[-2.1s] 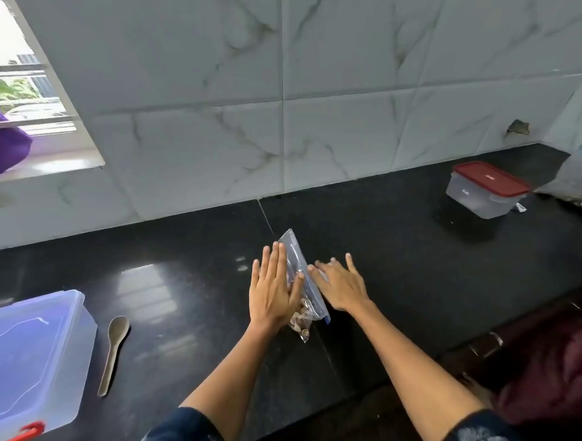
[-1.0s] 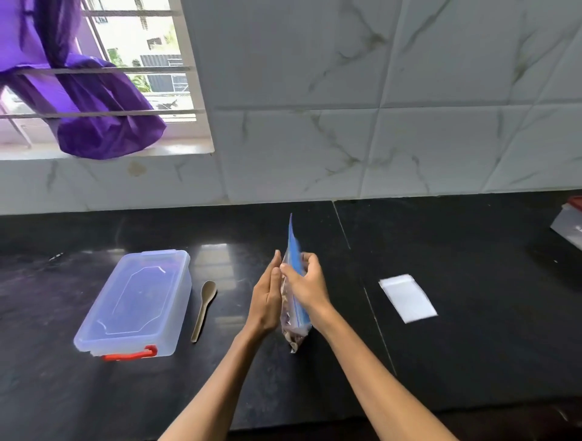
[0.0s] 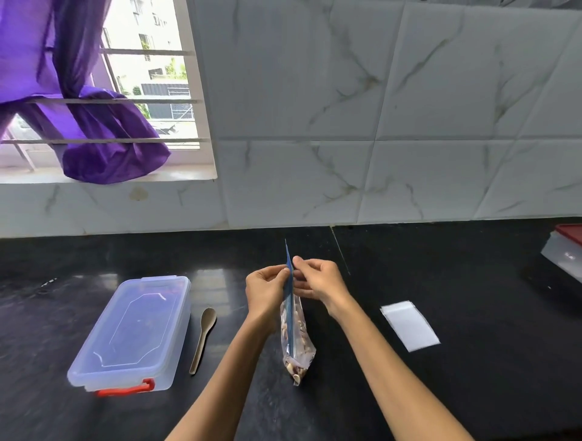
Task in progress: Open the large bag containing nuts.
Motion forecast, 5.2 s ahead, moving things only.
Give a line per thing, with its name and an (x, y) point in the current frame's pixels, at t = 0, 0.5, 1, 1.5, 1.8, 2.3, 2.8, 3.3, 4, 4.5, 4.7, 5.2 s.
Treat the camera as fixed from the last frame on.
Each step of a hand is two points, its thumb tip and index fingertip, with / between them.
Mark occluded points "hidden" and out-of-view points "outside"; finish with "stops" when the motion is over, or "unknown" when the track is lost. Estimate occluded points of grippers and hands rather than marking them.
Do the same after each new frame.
large blue-zip bag of nuts: (295, 323) (295, 323) (296, 317) (295, 316) (295, 318) (294, 317) (294, 318) (292, 317) (290, 311) stops
left hand: (284, 268)/(288, 265) (292, 249)/(289, 255) (295, 245)/(290, 252) (292, 247)/(284, 255) (288, 259)/(282, 262) (280, 270)/(276, 272) (283, 285)/(285, 294) (290, 288)/(285, 303) (292, 305)/(291, 318) (276, 307)/(273, 322) (280, 292)/(268, 296) (271, 280)/(274, 285)
right hand: (294, 258)/(291, 265) (295, 249)/(290, 261) (291, 248)/(288, 254) (291, 249)/(295, 249) (291, 267)/(293, 268) (296, 270)/(302, 266) (292, 286)/(294, 286) (291, 296)/(291, 302) (293, 318)/(292, 317) (308, 312)/(308, 305) (304, 319)/(302, 311) (295, 261)/(297, 266)

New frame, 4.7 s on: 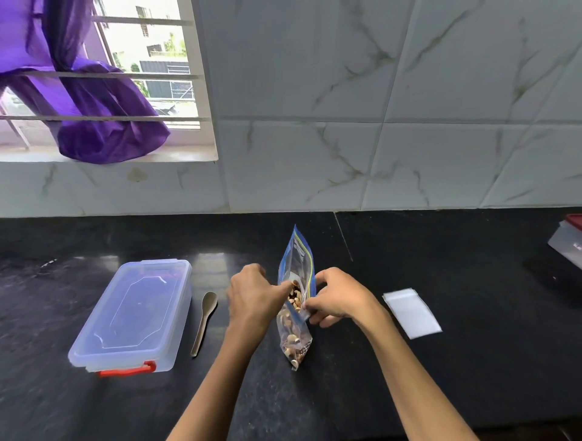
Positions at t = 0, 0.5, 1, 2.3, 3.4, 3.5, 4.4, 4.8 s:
left hand: (283, 278)/(270, 282) (273, 266)/(276, 270) (274, 239)/(281, 250) (262, 288)/(263, 298) (289, 315)/(291, 313) (286, 311)/(290, 307) (262, 269)/(235, 254) (259, 253)/(267, 260)
right hand: (306, 305)/(304, 297) (298, 247)/(300, 252) (301, 242)/(293, 253) (313, 285)/(322, 291) (299, 298)/(297, 313) (302, 297)/(296, 307) (285, 265)/(295, 242) (284, 240)/(281, 255)

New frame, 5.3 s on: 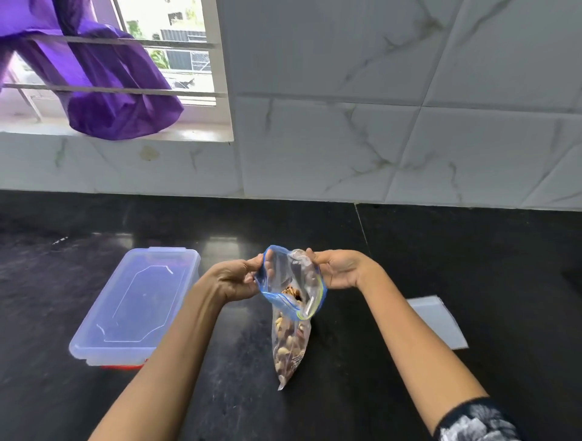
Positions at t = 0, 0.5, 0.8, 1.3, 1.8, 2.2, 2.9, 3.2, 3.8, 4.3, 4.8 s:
large blue-zip bag of nuts: (292, 309) (290, 314) (290, 315) (298, 315) (297, 309) (292, 308) (296, 303) (297, 305) (300, 305) (304, 316) (306, 311)
left hand: (263, 261)/(275, 257) (260, 278)/(268, 279) (264, 286)/(265, 289) (271, 270)/(263, 273) (287, 254)/(280, 273) (274, 265)/(261, 283) (273, 292)/(276, 288) (274, 292)/(287, 304) (296, 318)/(289, 302) (269, 275)/(262, 265) (295, 270)/(291, 289)
right hand: (305, 256)/(296, 258) (310, 282)/(305, 289) (318, 289)/(310, 285) (322, 277)/(324, 284) (307, 256)/(311, 275) (313, 281)/(300, 282) (318, 305)/(317, 299) (320, 311)/(318, 301) (319, 312)/(320, 300) (340, 278)/(347, 266) (326, 276)/(320, 285)

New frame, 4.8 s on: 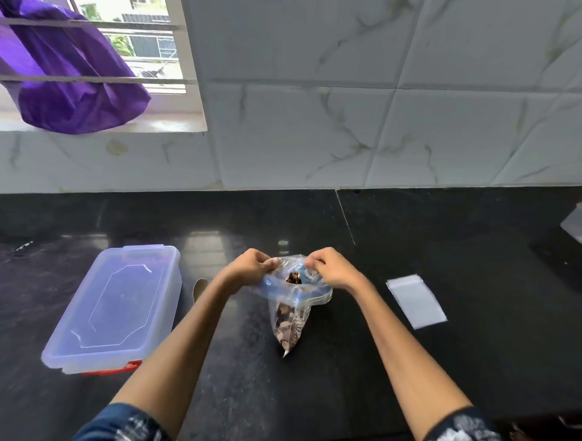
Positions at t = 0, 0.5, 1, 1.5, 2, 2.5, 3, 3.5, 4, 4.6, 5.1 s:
large blue-zip bag of nuts: (292, 299) (287, 302) (289, 300) (287, 311) (291, 309) (292, 315) (288, 312) (288, 310) (293, 305) (293, 311) (295, 309)
left hand: (279, 259)/(276, 278) (265, 267)/(253, 275) (275, 291)/(290, 291) (277, 289)/(249, 314) (285, 338)/(288, 340) (287, 272)/(265, 269) (281, 267)/(278, 287) (267, 270)/(259, 291) (285, 314)/(283, 331) (273, 293)/(257, 326) (269, 301)/(274, 318)
right hand: (310, 263)/(304, 273) (318, 259)/(329, 267) (312, 292)/(300, 292) (309, 286)/(326, 303) (304, 324)/(299, 330) (300, 273)/(302, 270) (307, 272)/(298, 276) (315, 268)/(316, 275) (313, 309)/(305, 319) (319, 290)/(322, 312) (325, 283)/(322, 305)

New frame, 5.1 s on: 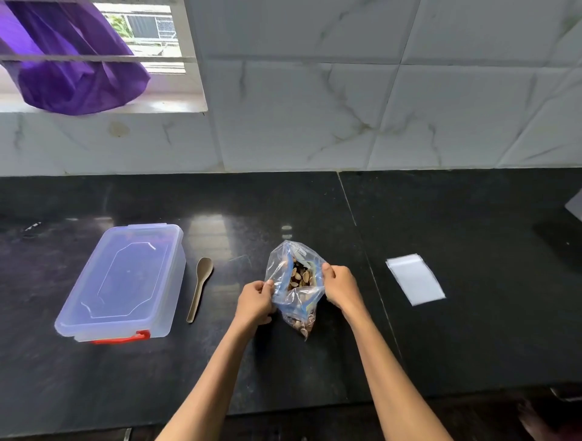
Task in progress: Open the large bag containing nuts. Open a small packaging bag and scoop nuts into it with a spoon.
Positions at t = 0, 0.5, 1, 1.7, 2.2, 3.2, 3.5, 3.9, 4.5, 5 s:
small clear packaging bag: hidden hidden hidden (411, 276) (413, 274) (299, 255) (244, 269) (238, 246) (264, 258) (264, 259)
left hand: (271, 278)/(275, 294) (276, 263)/(258, 268) (379, 255)/(368, 241) (406, 279)/(393, 261) (403, 280)/(390, 260) (285, 242)/(287, 244) (253, 253)/(245, 249) (244, 241)/(250, 242) (259, 250)/(266, 254) (257, 252)/(255, 256)
right hand: (325, 261)/(322, 282) (338, 256)/(332, 276) (423, 258)/(414, 268) (415, 268)/(424, 266) (426, 265)/(429, 265) (304, 234)/(312, 216) (254, 250)/(255, 251) (246, 249)/(243, 243) (260, 251)/(260, 256) (262, 250)/(261, 257)

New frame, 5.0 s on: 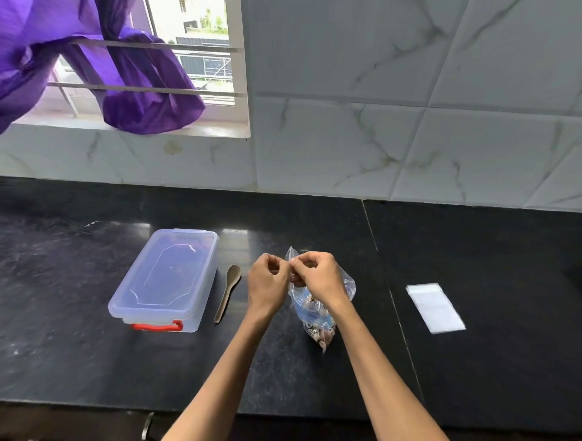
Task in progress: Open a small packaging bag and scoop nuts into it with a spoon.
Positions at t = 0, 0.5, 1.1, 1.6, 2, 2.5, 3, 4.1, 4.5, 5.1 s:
small clear packaging bag: (292, 268) (293, 272) (292, 272) (291, 275) (290, 275) (290, 280) (295, 263) (290, 264) (281, 258) (261, 286)
left hand: (286, 261)/(284, 265) (293, 258)/(293, 264) (298, 264)/(299, 272) (291, 264)/(296, 273) (292, 262)/(296, 269) (291, 260)/(290, 270) (313, 280)/(305, 246) (316, 272)/(304, 249) (303, 265)/(291, 245) (283, 291)/(268, 273)
right hand: (291, 260)/(289, 266) (294, 264)/(292, 264) (298, 264)/(295, 271) (299, 268)/(297, 276) (295, 266)/(289, 269) (313, 271)/(309, 271) (319, 271)/(309, 275) (298, 262)/(284, 252) (275, 246)/(274, 242) (233, 285)/(218, 282)

